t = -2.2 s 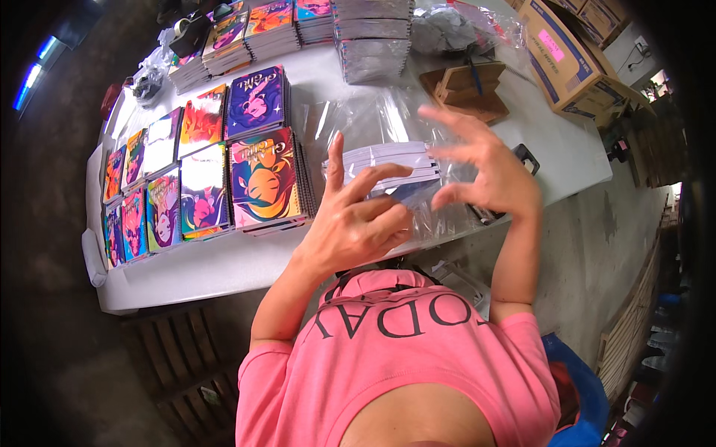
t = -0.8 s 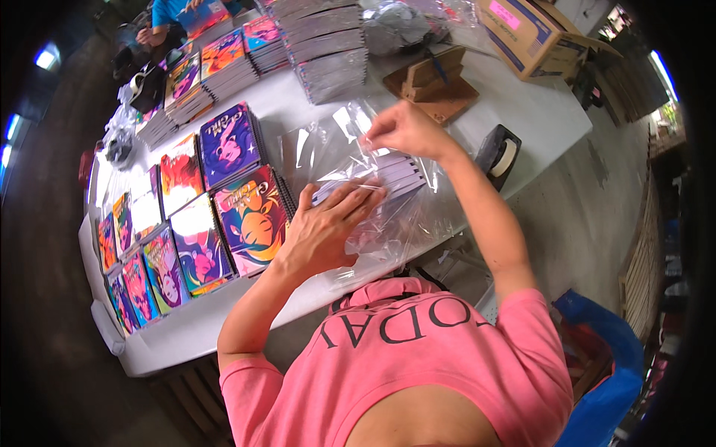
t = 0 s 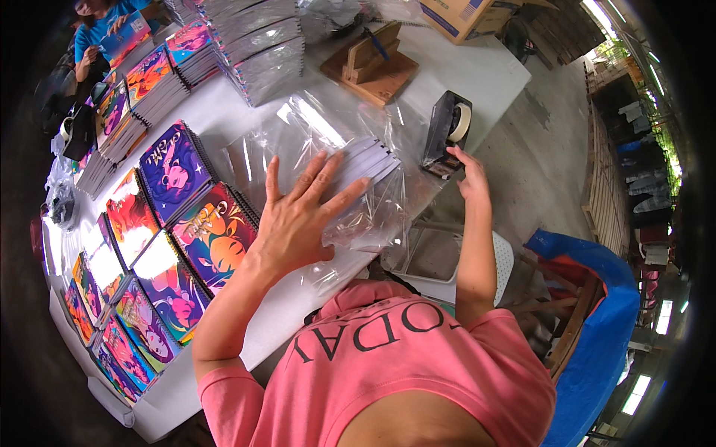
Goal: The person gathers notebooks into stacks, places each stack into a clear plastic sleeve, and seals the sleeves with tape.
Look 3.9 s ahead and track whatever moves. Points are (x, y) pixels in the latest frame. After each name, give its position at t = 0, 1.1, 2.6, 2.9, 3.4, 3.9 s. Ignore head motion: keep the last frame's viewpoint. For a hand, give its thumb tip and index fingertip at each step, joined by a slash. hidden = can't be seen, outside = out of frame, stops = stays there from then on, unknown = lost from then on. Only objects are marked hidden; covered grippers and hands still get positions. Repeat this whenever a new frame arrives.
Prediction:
plastic-wrapped notebook stack: (352, 179) (348, 191) (346, 190) (344, 199) (339, 191) (333, 200)
left hand: (326, 251)/(367, 182) (372, 240)/(372, 200) (351, 206)/(326, 193) (341, 177)/(325, 164) (329, 167)/(251, 107) (326, 162)/(257, 100)
right hand: (458, 146)/(449, 150) (403, 170)/(362, 143) (390, 185)/(368, 150) (350, 170)/(345, 90) (371, 138)/(342, 117) (338, 140)/(303, 100)

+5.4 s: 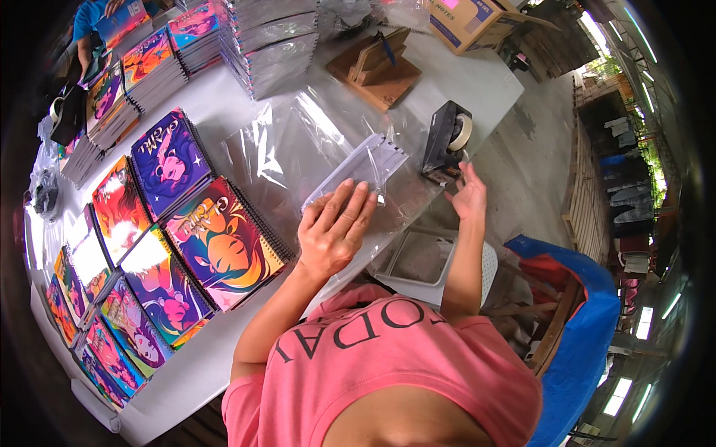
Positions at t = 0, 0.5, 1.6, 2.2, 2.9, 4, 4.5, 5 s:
plastic-wrapped notebook stack: (356, 179) (354, 181) (344, 181) outside outside stops
notebook with orange-headband girl: (222, 242) (222, 242) (222, 242) (222, 242) (222, 242) (222, 242) (224, 249) (194, 423)
left hand: (355, 210)/(372, 194) (357, 210)/(369, 199) (340, 198)/(344, 126) unknown
right hand: (468, 163)/(453, 161) (465, 188)/(462, 183) (356, 231)/(362, 222) (355, 239)/(356, 229) (360, 244)/(351, 224) (356, 206)/(345, 188) (272, 266)/(251, 257) (205, 316)/(178, 302)

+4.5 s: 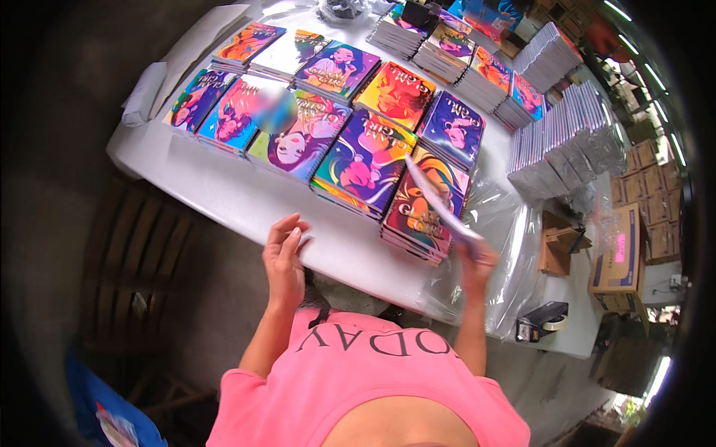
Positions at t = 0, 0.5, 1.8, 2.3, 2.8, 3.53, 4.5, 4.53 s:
notebook with orange-headband girl: (439, 205) (214, 215) hidden hidden hidden hidden hidden hidden
purple rainbow notebook: (365, 160) (374, 164) (194, 191) hidden hidden hidden hidden hidden
green and purple notebook: (300, 134) (300, 134) (303, 137) (224, 198) (205, 210) hidden hidden hidden
pink and cyan notebook: (241, 112) (241, 112) (241, 112) (241, 112) (186, 114) (189, 208) hidden hidden
dark blue multicolour notebook: (199, 101) (199, 101) (199, 101) (199, 101) (199, 101) (142, 137) hidden hidden
notebook with orange girl on purple: (248, 42) (248, 42) (248, 42) (248, 42) (248, 42) (248, 42) (224, 160) (226, 161)
left hand: (299, 229)/(306, 215) (217, 194)/(247, 185) (168, 208)/(179, 185) (185, 183)/(219, 162) (172, 213)/(192, 197) (156, 217)/(178, 200) (180, 167)/(196, 146) (181, 166)/(198, 145)
right hand: (445, 249)/(448, 230) (348, 203)/(356, 173) (291, 172)/(283, 147) (235, 113)/(224, 104) (211, 149)/(196, 135) (167, 128)/(160, 121) (232, 106)/(230, 84) (247, 84)/(249, 62)

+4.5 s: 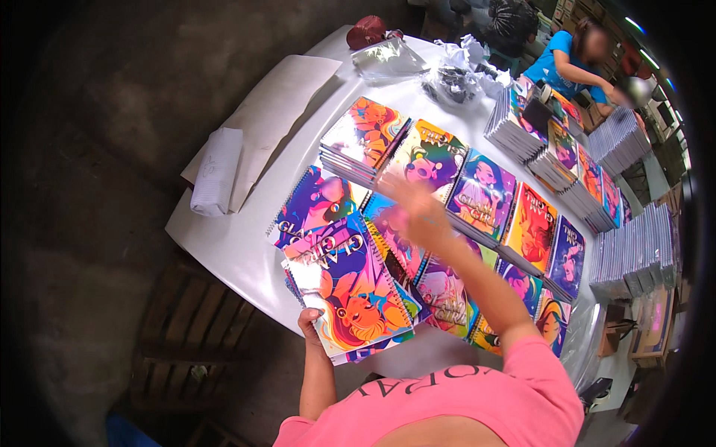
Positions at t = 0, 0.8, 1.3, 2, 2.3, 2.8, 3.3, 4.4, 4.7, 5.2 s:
cream and yellow notebook: (425, 161) (408, 289) (410, 340) hidden hidden hidden hidden hidden hidden hidden
violet and blue notebook: (483, 194) (485, 196) (431, 279) (440, 369) hidden hidden hidden hidden hidden hidden
red and yellow notebook: (533, 228) (533, 228) (533, 228) (499, 316) (486, 357) (504, 376) hidden hidden hidden hidden
indigo notebook with pink girl: (567, 257) (567, 257) (567, 257) (567, 257) (567, 258) (578, 358) (572, 385) hidden hidden hidden
left hand: (311, 313)/(324, 282) (333, 300)/(368, 283) (378, 296)/(414, 283) (422, 311)/(449, 297) (453, 325)/(475, 311) (505, 342)/(518, 324) (564, 352)/(570, 343) (567, 394)/(572, 361) (564, 393)/(569, 368) (565, 366)/(563, 349)
right hand: (390, 217)/(391, 187) (461, 215)/(458, 189) (508, 263)/(503, 254) (542, 290)/(543, 276) (547, 274)/(555, 252) (542, 400)/(549, 389) (566, 410)/(584, 405) (568, 393)/(583, 375) (571, 392)/(584, 377) (598, 381)/(594, 369)

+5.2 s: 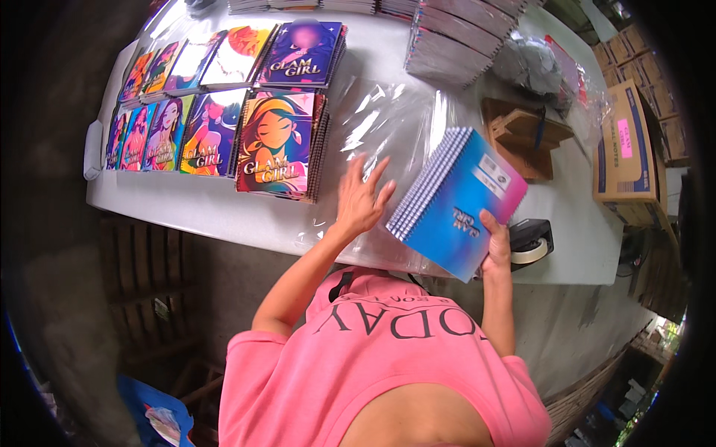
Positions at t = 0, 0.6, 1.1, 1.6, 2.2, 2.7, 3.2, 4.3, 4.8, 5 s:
stack of spiral notebooks with blue-pink back: (459, 203) (446, 227) (439, 225) (434, 235) (431, 238) (441, 199) (419, 166) (425, 165) (427, 163) (421, 167)
clear plastic sleeve: (380, 156) (384, 167) (388, 164) (394, 165) (389, 165) (371, 169) (401, 181) stops
left hand: (387, 187)/(377, 163) (395, 186)/(393, 158) (363, 176)/(369, 190) (362, 184)/(334, 144) (340, 181)/(346, 119) (328, 178)/(327, 112) (356, 172)/(348, 97) (426, 194)/(425, 133) (450, 216)/(415, 131) (409, 254)/(405, 195)
right hand: (480, 213)/(477, 194) (466, 241)/(468, 215) (455, 235)/(456, 217) (445, 246)/(451, 228) (441, 245)/(447, 230) (458, 204)/(452, 188) (427, 162)/(428, 160) (429, 165)/(432, 161) (421, 162)/(471, 149) (427, 163)/(470, 150)

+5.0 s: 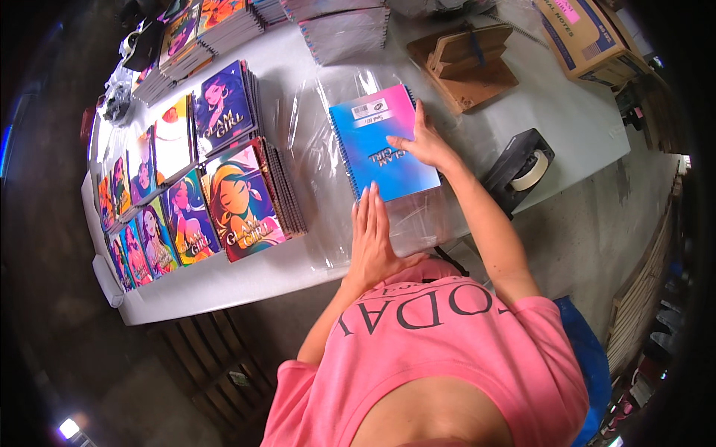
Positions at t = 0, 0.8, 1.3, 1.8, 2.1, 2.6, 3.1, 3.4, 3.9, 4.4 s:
clear plastic sleeve: (375, 168) (375, 168) (387, 167) (393, 165) (381, 165) (378, 163) (386, 159) (390, 153) (389, 150) (382, 151)
left hand: (412, 236)/(374, 188) (383, 169)/(372, 134) (387, 171)/(375, 136) (388, 170)/(376, 135) (386, 165)/(385, 126) (393, 170)/(421, 145) (385, 168)/(401, 132) (390, 167)/(404, 136) (395, 174)/(403, 143) (396, 177)/(395, 140)
right hand: (386, 140)/(421, 101) (437, 143)/(470, 131) (459, 155)/(464, 151) (459, 142)/(470, 155) (421, 167)/(418, 126) (425, 186)/(436, 135) (436, 90)/(448, 80) (419, 68)/(436, 54) (412, 73)/(388, 65) (439, 49)/(413, 34)

